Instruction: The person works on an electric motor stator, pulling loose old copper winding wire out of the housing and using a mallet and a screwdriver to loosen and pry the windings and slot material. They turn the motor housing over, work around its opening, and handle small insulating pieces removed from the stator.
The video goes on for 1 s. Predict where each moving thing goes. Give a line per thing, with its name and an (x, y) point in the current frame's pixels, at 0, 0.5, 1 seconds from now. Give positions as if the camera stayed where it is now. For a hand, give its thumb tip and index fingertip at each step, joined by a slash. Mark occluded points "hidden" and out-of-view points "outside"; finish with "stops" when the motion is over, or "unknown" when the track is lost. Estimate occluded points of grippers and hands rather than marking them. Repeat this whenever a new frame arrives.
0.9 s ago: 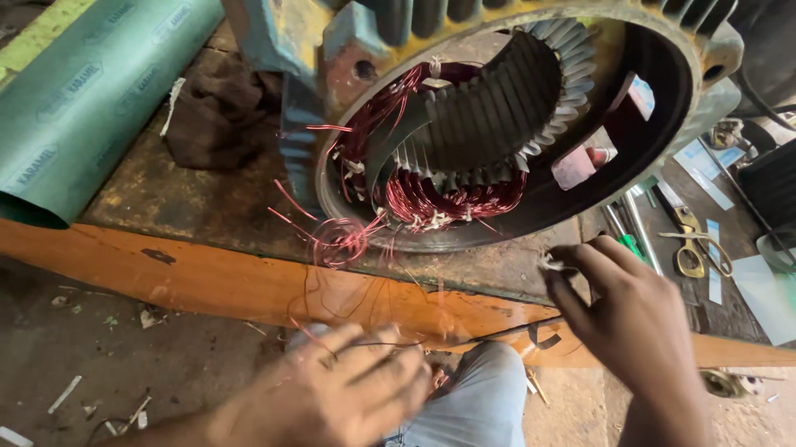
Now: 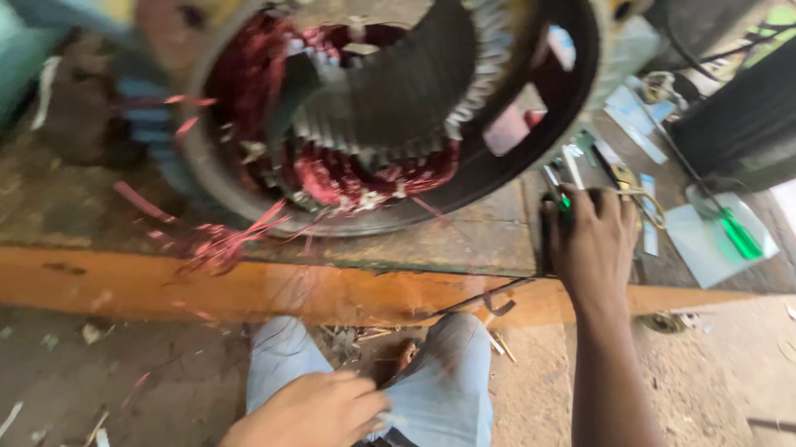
long screwdriver with green handle: (560, 195) (691, 341) (474, 318)
left hand: (371, 429)/(367, 415) (406, 357)/(411, 326) (425, 300)/(414, 260)
right hand: (553, 205)/(566, 189) (639, 375)/(648, 339) (484, 431)/(488, 385)

